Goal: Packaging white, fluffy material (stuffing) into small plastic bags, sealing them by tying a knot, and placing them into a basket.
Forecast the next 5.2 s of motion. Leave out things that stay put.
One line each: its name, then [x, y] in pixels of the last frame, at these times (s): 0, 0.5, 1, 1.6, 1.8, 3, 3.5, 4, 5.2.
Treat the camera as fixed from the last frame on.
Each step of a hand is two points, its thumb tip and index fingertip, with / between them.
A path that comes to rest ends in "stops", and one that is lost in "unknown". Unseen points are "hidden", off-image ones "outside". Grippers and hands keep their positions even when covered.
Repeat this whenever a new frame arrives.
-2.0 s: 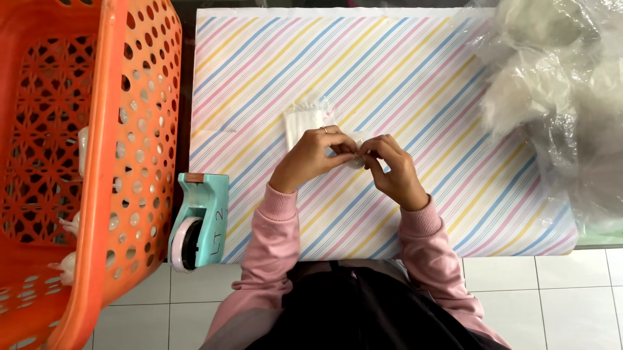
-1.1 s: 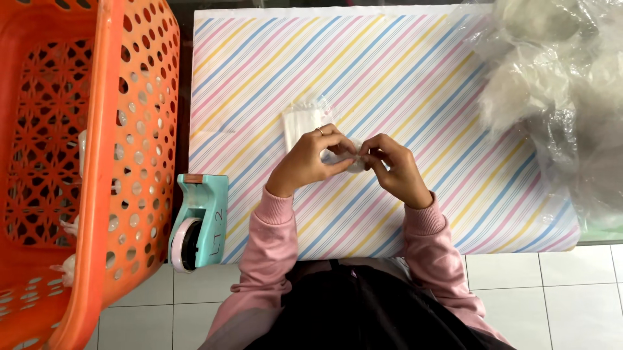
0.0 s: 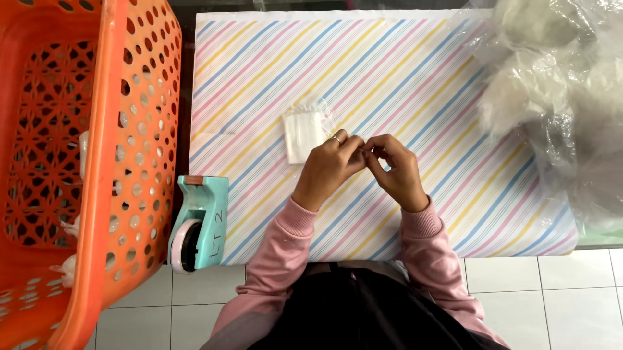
small knotted bag of stuffing: [364, 154] [355, 151] [359, 140] [360, 145] [359, 146] [360, 136] [357, 147] [355, 151] [65, 116]
left hand: [364, 155]/[362, 147] [354, 149]/[360, 147] [356, 141]/[360, 137] [357, 145]/[360, 141] [356, 143]/[356, 139] [353, 133]/[352, 135] [354, 132]/[355, 131] [366, 180]/[361, 132] [116, 158]/[79, 92]
right hand: [366, 152]/[366, 147] [362, 155]/[362, 151] [370, 144]/[367, 144] [374, 144]/[374, 142] [369, 147]/[369, 140] [370, 141]/[365, 149] [355, 159]/[367, 132] [355, 162]/[370, 132] [97, 149]/[72, 105]

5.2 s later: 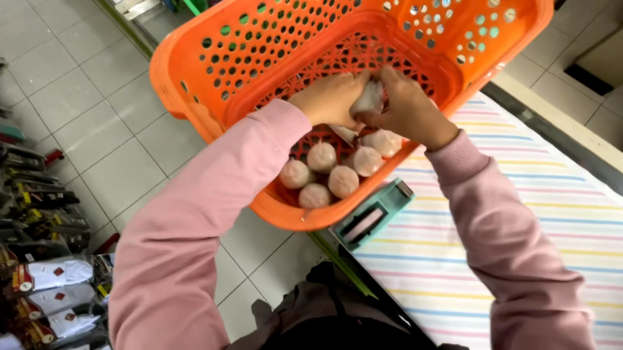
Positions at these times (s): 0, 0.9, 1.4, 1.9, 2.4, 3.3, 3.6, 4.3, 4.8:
small knotted bag of stuffing: [368, 100] [338, 118] [333, 111] [334, 125] [343, 122] [435, 143] stops
small knotted bag of stuffing: [344, 133] [333, 145] [320, 137] [314, 138] [326, 140] [416, 161] stops
left hand: [360, 144]/[375, 87] [343, 154]/[335, 126] [327, 156]/[320, 126] [331, 150]/[310, 139] [336, 154]/[312, 140] [366, 87]/[366, 75] [505, 177]/[526, 169] [459, 208]/[461, 187] [488, 209]/[481, 207]
right hand: [363, 133]/[371, 94] [361, 111]/[338, 105] [340, 119]/[332, 100] [340, 144]/[328, 115] [347, 139]/[329, 114] [364, 93]/[360, 64] [509, 167]/[506, 153] [469, 231]/[481, 211] [486, 231]/[498, 218]

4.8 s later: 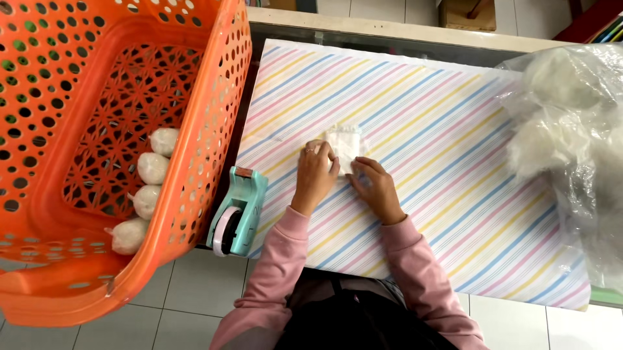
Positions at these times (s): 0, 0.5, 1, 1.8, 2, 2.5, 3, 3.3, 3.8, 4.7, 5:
small empty clear plastic bag: hidden [353, 142] [358, 143] [363, 148] [365, 147] [368, 151] [369, 152] [371, 155] [376, 162] stops
left hand: [343, 156]/[335, 157] [357, 151]/[356, 141] [357, 155]/[343, 132] [372, 162]/[350, 134] [374, 163]/[354, 137] [370, 164]/[353, 142] [355, 156]/[346, 142] [363, 165]/[362, 148] [377, 187]/[384, 151] [369, 168]/[372, 153] [366, 164]/[366, 153]
right hand: [355, 175]/[358, 158] [363, 167]/[364, 164] [366, 166]/[366, 166] [376, 162]/[376, 162] [376, 164]/[379, 161] [384, 162]/[390, 163] [388, 163]/[392, 162] [379, 163]/[385, 163] [381, 164]/[389, 164] stops

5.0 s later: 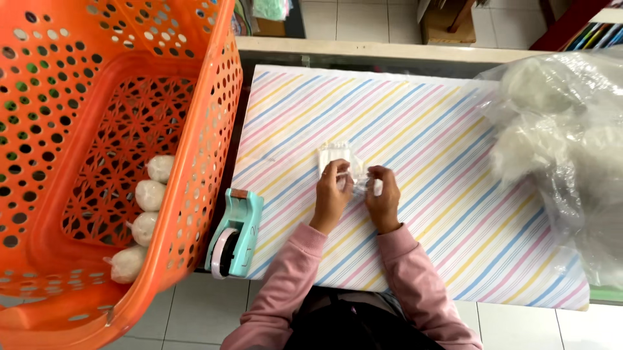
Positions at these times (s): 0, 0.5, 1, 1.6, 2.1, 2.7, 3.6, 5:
small empty clear plastic bag: [359, 178] [362, 181] [366, 182] [382, 174] [374, 165] [373, 161] [369, 170] [399, 167]
left hand: [351, 176]/[349, 166] [364, 181]/[357, 167] [357, 177]/[349, 153] [371, 189]/[370, 200] [363, 178]/[377, 166] [362, 174]/[370, 163] [360, 177]/[358, 166] [496, 196]/[501, 186]
right hand: [368, 178]/[370, 173] [366, 172]/[373, 174] [377, 174]/[379, 175] [396, 168]/[400, 171] [384, 169]/[379, 169] [381, 168]/[377, 166] [375, 174]/[377, 170] [560, 136]/[559, 132]

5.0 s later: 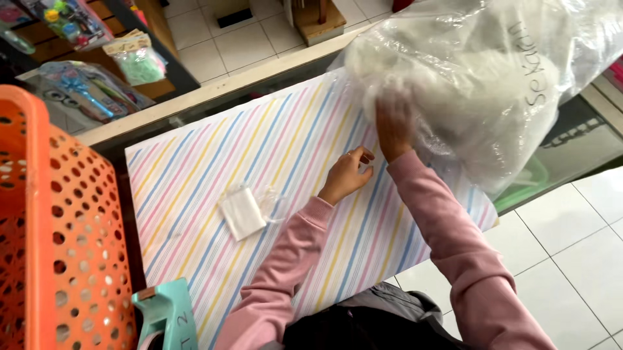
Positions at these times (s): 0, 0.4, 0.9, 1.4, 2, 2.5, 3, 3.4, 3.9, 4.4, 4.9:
wad of white fluffy stuffing: hidden [370, 127] [375, 147] [370, 152] [368, 153] [372, 167] [369, 195] [371, 169] [354, 178] [343, 157] [312, 169]
left hand: [370, 169]/[371, 158] [356, 124]/[370, 134] [372, 139]/[373, 136] [367, 109]/[380, 114] [378, 109]/[382, 109] [396, 120]/[392, 116] [386, 136]/[387, 120] [370, 155]/[372, 143] [357, 135]/[375, 131] [347, 164]/[348, 152] [294, 169]/[287, 154]
right hand: [382, 98]/[381, 95] [383, 134]/[378, 117] [395, 130]/[378, 113] [383, 139]/[381, 136] [388, 132]/[383, 128] [382, 150]/[382, 152] [400, 203]/[381, 185] [363, 176]/[376, 135] [355, 170]/[368, 148] [347, 180]/[356, 154] [336, 170]/[330, 145]

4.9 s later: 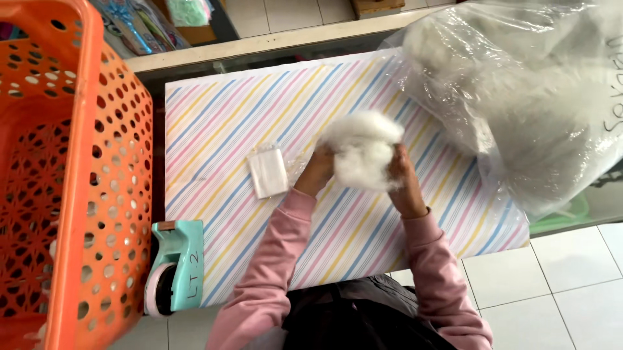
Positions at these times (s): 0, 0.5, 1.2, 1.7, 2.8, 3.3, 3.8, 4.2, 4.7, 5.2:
wad of white fluffy stuffing: [363, 150] [345, 160] [335, 174] [338, 164] [351, 161] [343, 169] [330, 184] [313, 167] [333, 170] [315, 176]
left hand: [344, 145]/[342, 128] [334, 167]/[337, 154] [340, 197]/[334, 149] [337, 190]/[328, 174] [296, 166]/[307, 157] [333, 187]/[324, 161] [322, 191]/[321, 150] [315, 166]/[307, 145] [339, 206]/[330, 167] [318, 178]/[297, 150]
right hand: [391, 157]/[390, 131] [352, 179]/[359, 144] [339, 178]/[344, 162] [346, 178]/[357, 146] [353, 171]/[356, 162] [343, 174]/[356, 150] [326, 200]/[320, 167] [313, 201]/[307, 173] [351, 178]/[355, 177] [325, 187]/[335, 164]

